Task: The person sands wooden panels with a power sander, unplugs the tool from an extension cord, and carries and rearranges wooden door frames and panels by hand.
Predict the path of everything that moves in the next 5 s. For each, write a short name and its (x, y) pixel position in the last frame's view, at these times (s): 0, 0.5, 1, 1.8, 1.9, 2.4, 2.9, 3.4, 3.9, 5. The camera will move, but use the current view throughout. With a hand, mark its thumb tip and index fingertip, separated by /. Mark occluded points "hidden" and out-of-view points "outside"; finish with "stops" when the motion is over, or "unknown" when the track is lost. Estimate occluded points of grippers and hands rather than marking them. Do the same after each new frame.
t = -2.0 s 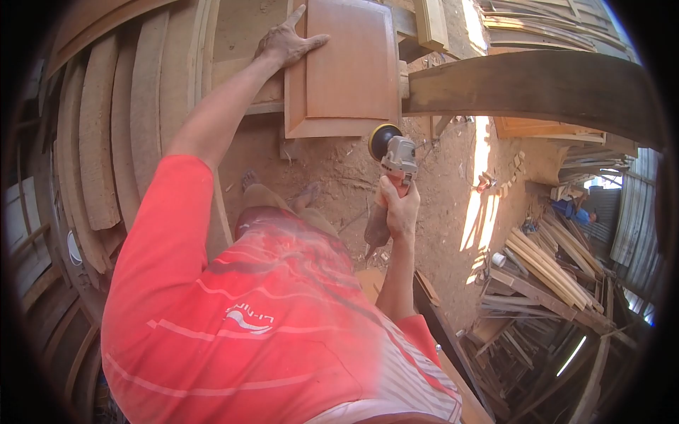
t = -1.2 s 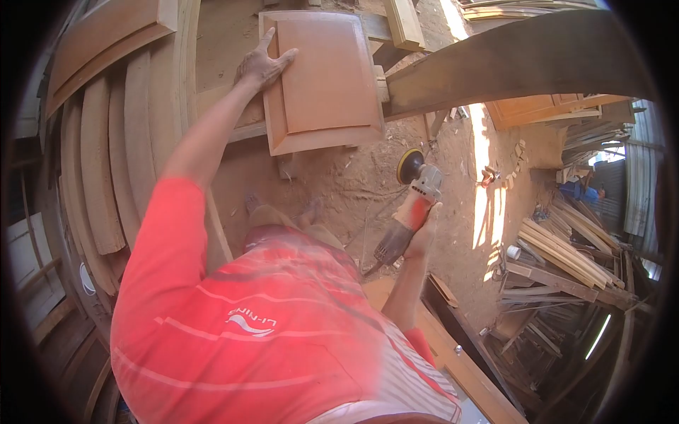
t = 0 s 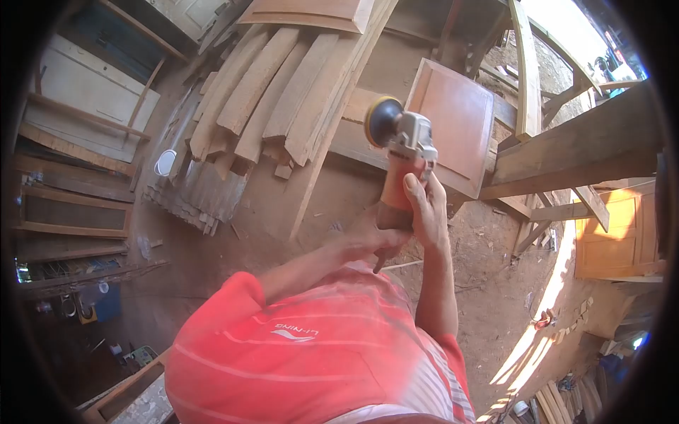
power sander with cord: (404, 167) (260, 89) (264, 88) (280, 78) (279, 77) (278, 72) (280, 73) (317, 86) (317, 86) hidden
left hand: (406, 240)/(410, 227) (287, 132)/(282, 123) (283, 138)/(275, 126) (276, 116)/(258, 94) (277, 113)/(257, 93) (278, 106)/(254, 88) (277, 114)/(254, 92) (448, 193)/(451, 170) (491, 295)/(494, 277) (570, 271)/(566, 261)
right hand: (408, 180)/(407, 171) (380, 217)/(400, 202) (385, 238)/(394, 233) (386, 216)/(392, 223) (390, 221)/(395, 225) (389, 227)/(393, 226) (397, 253)/(410, 251) (453, 312)/(459, 311) (494, 321)/(494, 320) (574, 292)/(569, 295)

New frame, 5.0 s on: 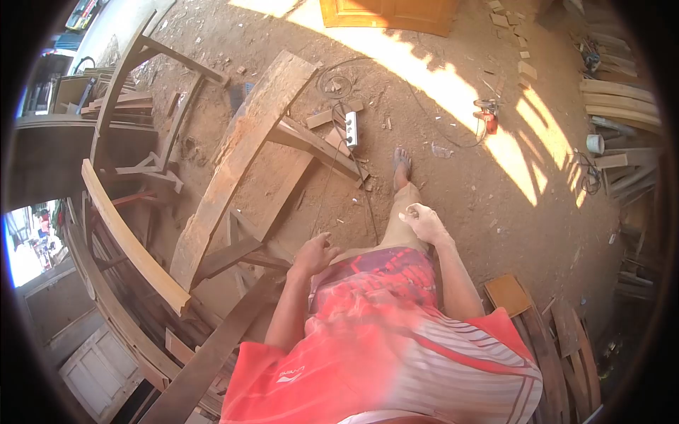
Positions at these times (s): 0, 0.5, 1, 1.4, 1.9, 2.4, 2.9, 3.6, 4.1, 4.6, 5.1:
white power strip: (351, 129) (351, 129) (351, 129) (357, 124) (360, 124) (395, 132) (456, 137) (438, 168) (451, 88) stops
short wooden plank with metal cross rods: (333, 114) (333, 114) (333, 114) (333, 114) (333, 114) (350, 113) (367, 112) (378, 141) (383, 150) (501, 171) (587, 200)
left hand: (339, 252)/(328, 236) (355, 146)/(347, 141) (350, 140)/(346, 141) (358, 125)/(355, 132) (364, 121)/(362, 130) (353, 139)/(349, 144) (366, 132)/(360, 130) (376, 129)/(374, 138) (394, 136)/(390, 146) (518, 179)/(515, 172) (487, 205)/(472, 208)
right hand: (402, 216)/(410, 210) (395, 167)/(401, 170) (369, 139)/(375, 144) (362, 115)/(356, 125) (364, 116)/(362, 121) (387, 115)/(388, 119) (441, 112)/(436, 114) (441, 136)/(435, 142) (467, 142)/(463, 152) (546, 191)/(532, 183) (591, 205)/(585, 203)

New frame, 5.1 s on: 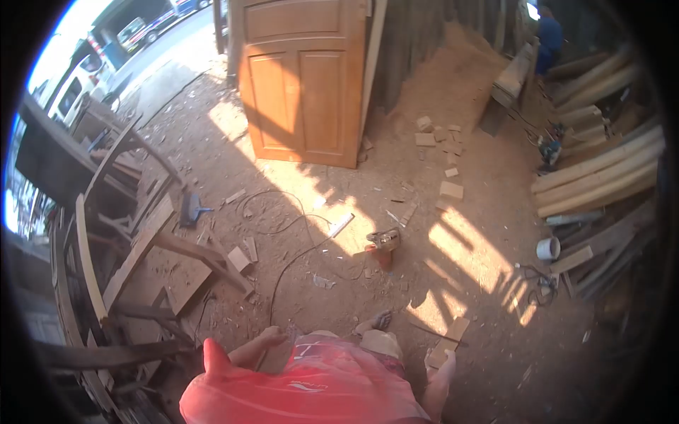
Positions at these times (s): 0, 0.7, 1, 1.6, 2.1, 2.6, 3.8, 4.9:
short wooden plank with metal cross rods: (448, 342) hidden hidden (558, 212) (565, 173) (568, 156) hidden hidden
left hand: (292, 333)/(286, 333) (387, 287)/(378, 290) (499, 195)/(491, 194) (492, 241)/(486, 246) (505, 165)/(499, 169) (532, 180)/(527, 186) (601, 167)/(591, 165) (589, 190)/(578, 169)
right hand: (446, 350)/(442, 346) (518, 262)/(512, 265) (533, 246)/(529, 249) (561, 220)/(560, 224) (569, 178)/(568, 182) (571, 159)/(571, 163) (544, 180)/(543, 179) (413, 222)/(411, 216)

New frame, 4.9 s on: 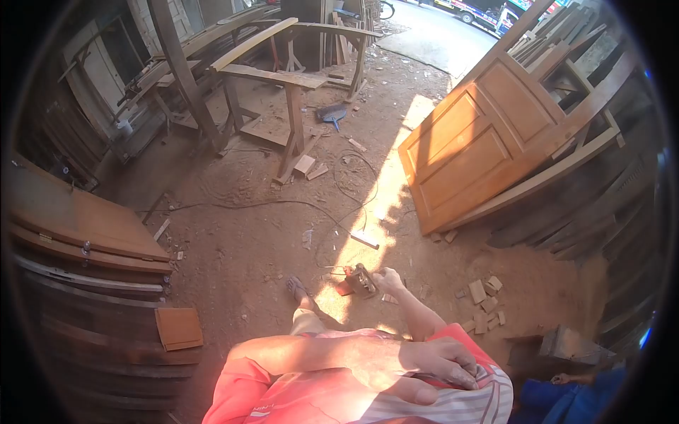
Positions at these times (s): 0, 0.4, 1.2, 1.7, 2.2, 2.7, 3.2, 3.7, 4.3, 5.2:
orange wooden door with window openings: (499, 122) (499, 122) (499, 122) (499, 122) (499, 122) (499, 122) (499, 122) (499, 122) (519, 120) (512, 115)
left hand: (431, 403)/(465, 385) (285, 206)/(313, 249) (365, 57)/(364, 87) (374, 24)/(374, 44) (371, 2)/(371, 13) (381, 4)/(387, 13) (447, 27)/(447, 38) (493, 40)/(496, 55) (472, 10)/(486, 24) (447, 2)/(466, 15)
right hand: (375, 276)/(382, 275) (370, 301)/(376, 307) (382, 217)/(381, 224) (382, 211)/(379, 218) (397, 156)/(396, 161) (395, 161)/(391, 165) (455, 163)/(452, 167) (576, 119)/(585, 132) (584, 112)/(587, 126) (583, 110)/(587, 125)

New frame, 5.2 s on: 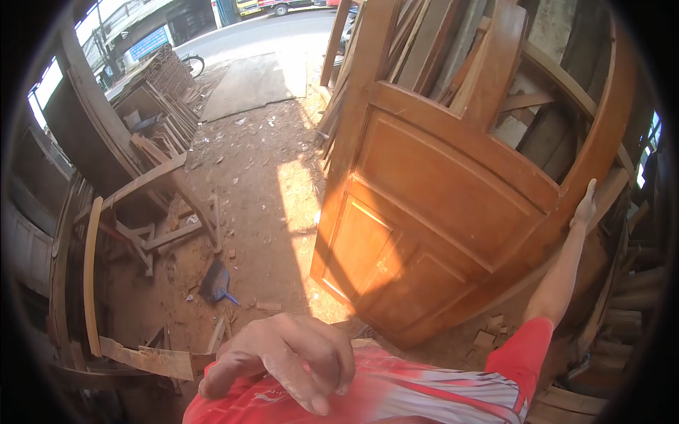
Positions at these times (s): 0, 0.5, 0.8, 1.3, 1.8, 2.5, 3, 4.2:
orange wooden door with window openings: (446, 191) (450, 206) (444, 225) (424, 246) (394, 239) (296, 157) (218, 155) (222, 176)
left hand: (187, 381)/(321, 416) (324, 249)/(353, 227) (361, 225)/(356, 178) (411, 180)/(395, 136) (338, 141)/(337, 121) (244, 82)/(239, 74) (92, 136)/(209, 73) (127, 110)/(172, 89)
right hand: (594, 179)/(589, 183) (614, 213)/(609, 211) (623, 269)/(617, 255) (594, 344)/(598, 326) (495, 348)/(506, 339) (407, 354)/(436, 330) (317, 338)/(348, 304) (279, 276)/(289, 246)

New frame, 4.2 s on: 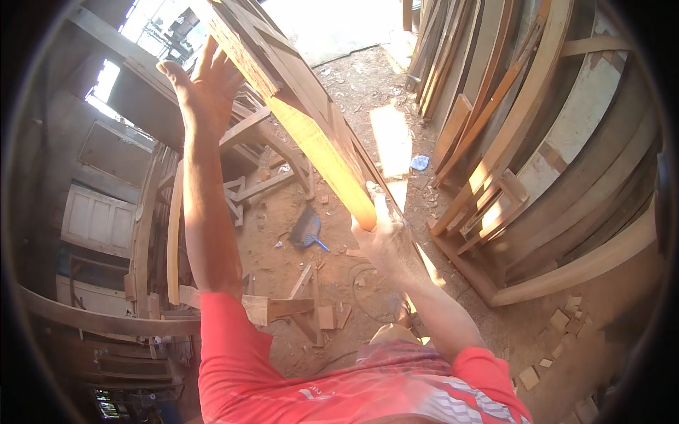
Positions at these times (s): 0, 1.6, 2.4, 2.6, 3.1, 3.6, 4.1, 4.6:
orange wooden door with window openings: (308, 122) (385, 235) (367, 90) (331, 88) (275, 126) (309, 126) (292, 192) (243, 260)
left hand: (166, 65)/(221, 39) (364, 119)/(337, 92) (330, 195)/(300, 148) (300, 219)/(277, 178) (271, 258)/(247, 235) (247, 282)/(238, 271) (240, 324)/(239, 306) (247, 373)/(248, 348)
right hand: (359, 221)/(372, 187) (354, 198)/(363, 172) (329, 245)/(358, 197) (347, 158)/(365, 126) outside/(294, 13) outside (417, 33)/(412, 25) (330, 44)/(333, 34)

